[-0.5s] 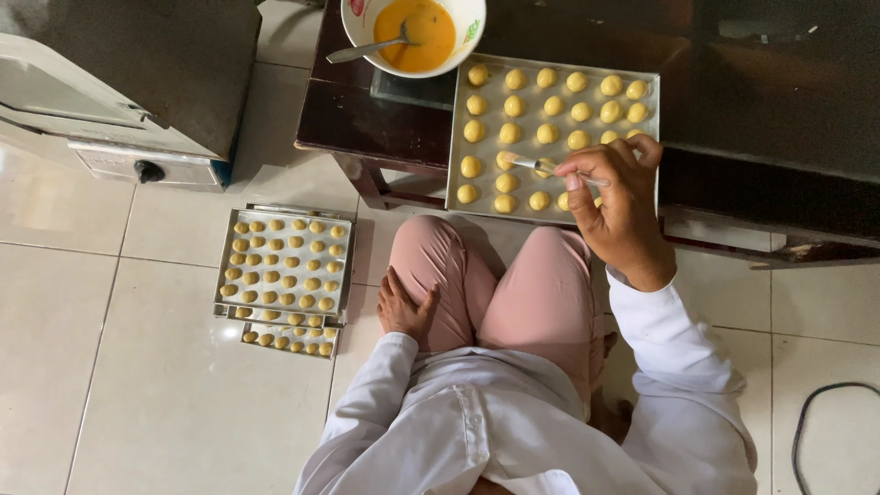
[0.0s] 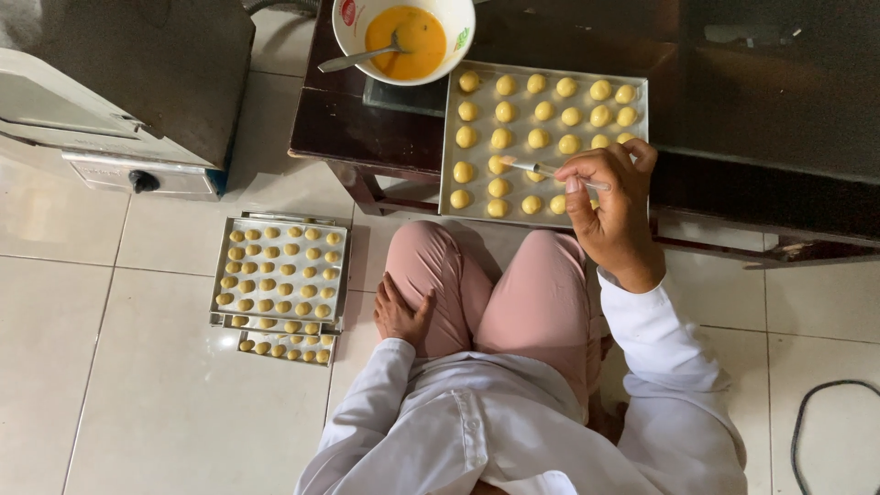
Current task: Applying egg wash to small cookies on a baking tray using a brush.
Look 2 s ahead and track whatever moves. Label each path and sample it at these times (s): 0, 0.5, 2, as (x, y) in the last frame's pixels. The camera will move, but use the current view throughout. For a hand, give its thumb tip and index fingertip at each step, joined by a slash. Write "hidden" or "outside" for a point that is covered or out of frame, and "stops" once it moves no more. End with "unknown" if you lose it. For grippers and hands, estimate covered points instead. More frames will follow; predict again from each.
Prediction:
small clear-handled brush: (546, 170) (546, 167) (549, 141)
right hand: (569, 178)/(558, 176) (567, 179)/(556, 175) (562, 145)/(554, 146)

